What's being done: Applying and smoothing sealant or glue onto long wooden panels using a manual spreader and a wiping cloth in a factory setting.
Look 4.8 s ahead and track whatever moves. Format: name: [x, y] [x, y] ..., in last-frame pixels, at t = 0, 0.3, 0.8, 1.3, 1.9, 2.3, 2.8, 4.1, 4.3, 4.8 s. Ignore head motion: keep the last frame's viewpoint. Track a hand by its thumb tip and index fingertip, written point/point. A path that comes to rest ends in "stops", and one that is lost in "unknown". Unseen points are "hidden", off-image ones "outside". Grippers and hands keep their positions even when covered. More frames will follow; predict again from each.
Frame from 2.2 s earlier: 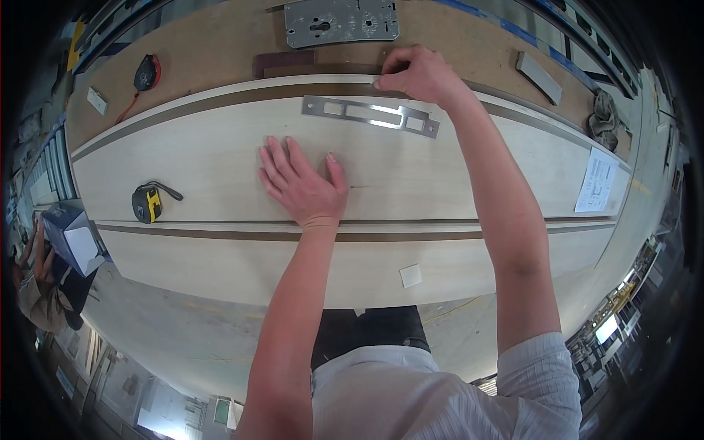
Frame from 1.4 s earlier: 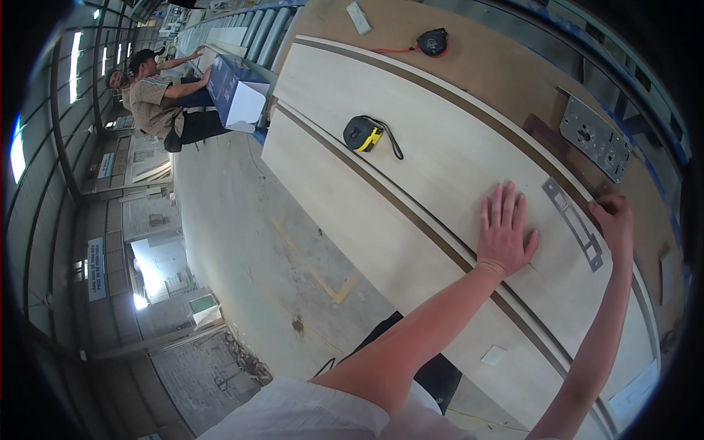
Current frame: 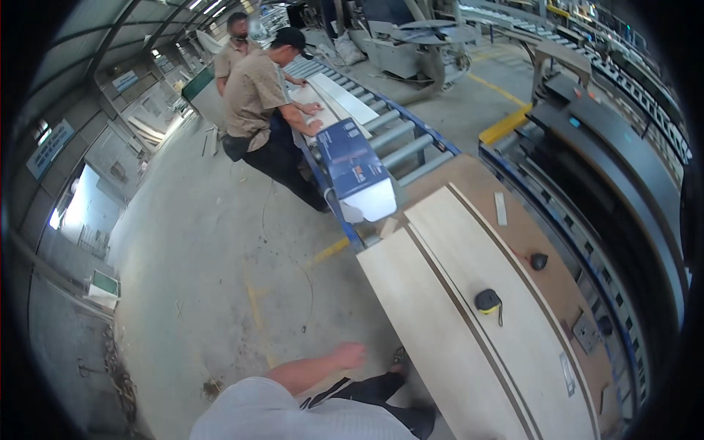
small cream square spreader card: hidden [291, 332] [294, 330] [258, 261] [235, 207] [227, 182] [229, 161] [225, 155] [226, 153] [255, 139]
left hand: [363, 359]/[361, 353] [308, 342]/[302, 337] [294, 324]/[292, 324] [224, 254]/[223, 257] [213, 226]/[211, 231] [225, 173]/[226, 176] [227, 154]/[228, 155] [242, 137]/[241, 137] [240, 135]/[239, 134] [248, 126]/[248, 130]
right hand: [497, 439]/outside [496, 404]/[503, 406] [377, 279]/[379, 268] [295, 241]/[300, 242] [276, 198]/[277, 198] [246, 214]/[251, 215] [250, 155]/[253, 156] [280, 123]/[282, 126] [278, 120]/[280, 122] [264, 117]/[265, 118]

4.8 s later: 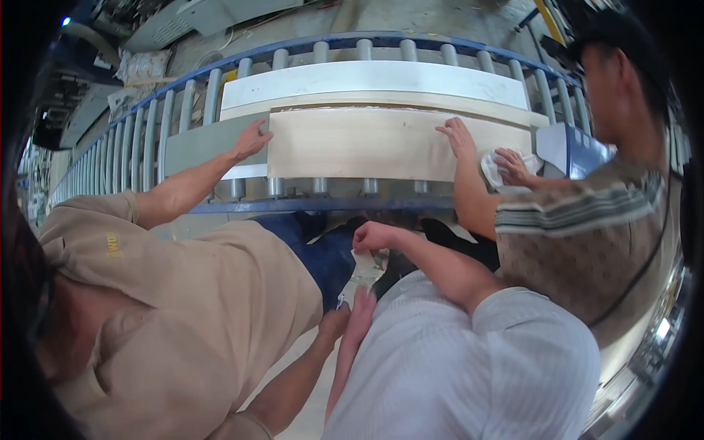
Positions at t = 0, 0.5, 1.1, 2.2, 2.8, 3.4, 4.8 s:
small cream square spreader card: [364, 288] [352, 237] [288, 138] [279, 125] stops
left hand: [357, 300]/[355, 302] [354, 235]/[355, 230] [295, 144]/[287, 128] [285, 130]/[273, 119] stops
right hand: [359, 249]/[357, 248] [346, 118]/[353, 111] [337, 107]/[344, 111] stops

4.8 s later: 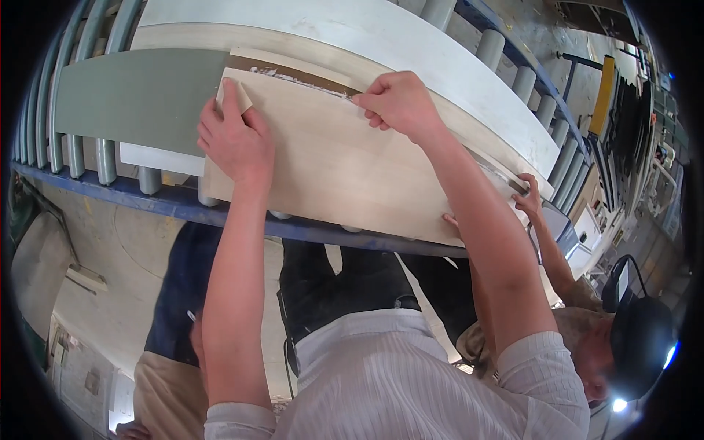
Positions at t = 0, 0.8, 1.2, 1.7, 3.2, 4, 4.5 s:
right hand: [352, 97]/[367, 107] [355, 99]/[370, 107] [353, 96]/[367, 102] [343, 95]/[359, 102] [347, 94]/[363, 102] [345, 97]/[361, 105] [318, 81]/[329, 87]

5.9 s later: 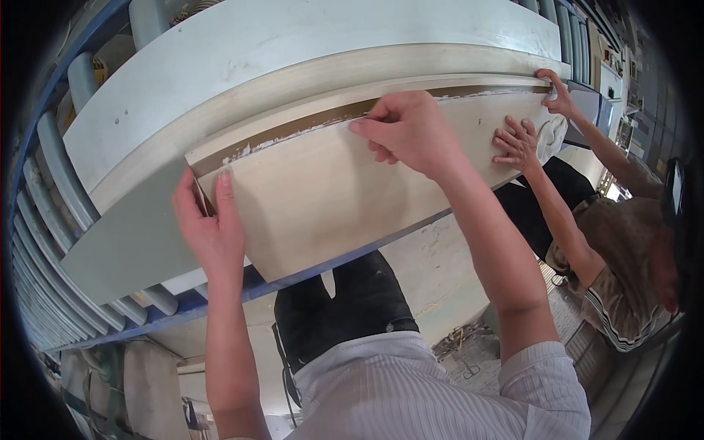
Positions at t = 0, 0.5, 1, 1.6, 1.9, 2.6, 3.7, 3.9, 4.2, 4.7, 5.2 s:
right hand: [354, 124]/[373, 135] [345, 126]/[364, 135] [343, 116]/[365, 116] [333, 118]/[357, 119] [333, 116]/[356, 118] [320, 121]/[341, 123] [300, 128]/[319, 126] [294, 130]/[315, 128] [289, 132]/[312, 131] [287, 130]/[305, 129] [270, 138]/[292, 134]

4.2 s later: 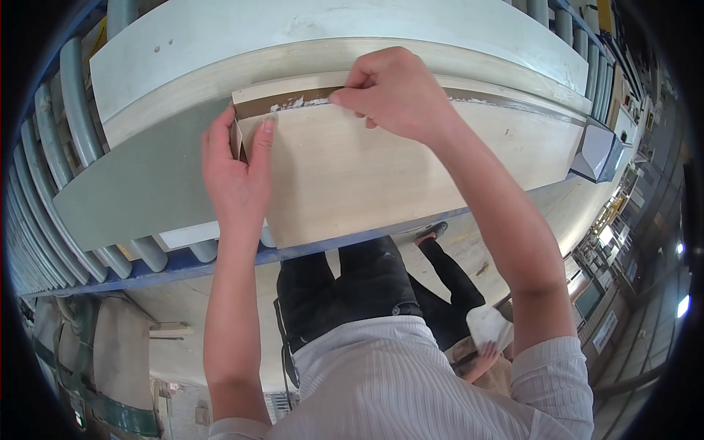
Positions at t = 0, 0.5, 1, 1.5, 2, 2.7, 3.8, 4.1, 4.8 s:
small cream square spreader card: [236, 140] [238, 141] [237, 140] [226, 153] [410, 108] [381, 89] [367, 86] [357, 88] [365, 98]
left hand: [266, 123]/[237, 109] [269, 124]/[238, 107] [270, 123]/[240, 107] [246, 133]/[234, 115] [373, 173]/[365, 121] [291, 112]/[235, 91] stops
right hand: [339, 98]/[359, 103] [336, 96]/[353, 100] [317, 100]/[338, 101] [306, 120]/[308, 108] [412, 108]/[400, 100] [378, 97]/[386, 88] [353, 101]/[365, 96] [340, 102]/[355, 103] [362, 70]/[346, 98]

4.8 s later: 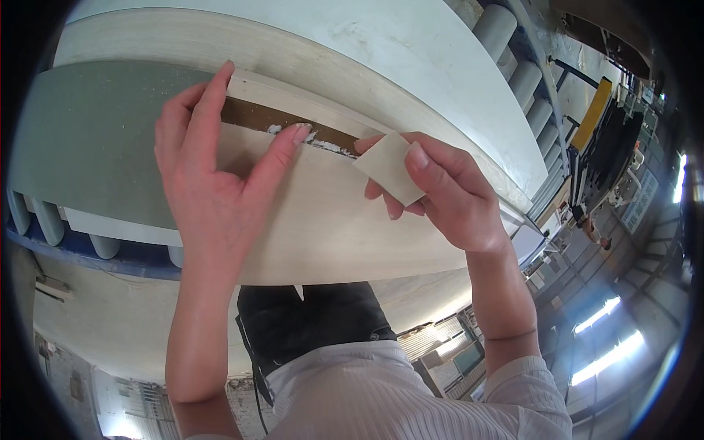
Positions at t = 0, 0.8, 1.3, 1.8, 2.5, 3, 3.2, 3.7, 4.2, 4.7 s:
small cream square spreader card: [391, 168] [393, 153] [382, 146] [378, 146] [379, 148] [376, 148] [374, 147] [372, 149] [368, 149] [367, 148]
left hand: [284, 132]/[238, 66] [285, 130]/[241, 67] [285, 126]/[242, 64] [295, 131]/[236, 67] [282, 123]/[237, 68] [266, 117]/[242, 69] [266, 117]/[239, 70] [262, 117]/[236, 71] [259, 117]/[233, 71] unknown
right hand: [413, 140]/[361, 152] [371, 155]/[371, 152] [362, 148]/[360, 146] [355, 146]/[354, 147] [350, 143]/[349, 148] [348, 141]/[347, 146] [349, 143]/[347, 148] [347, 145]/[350, 151] stops

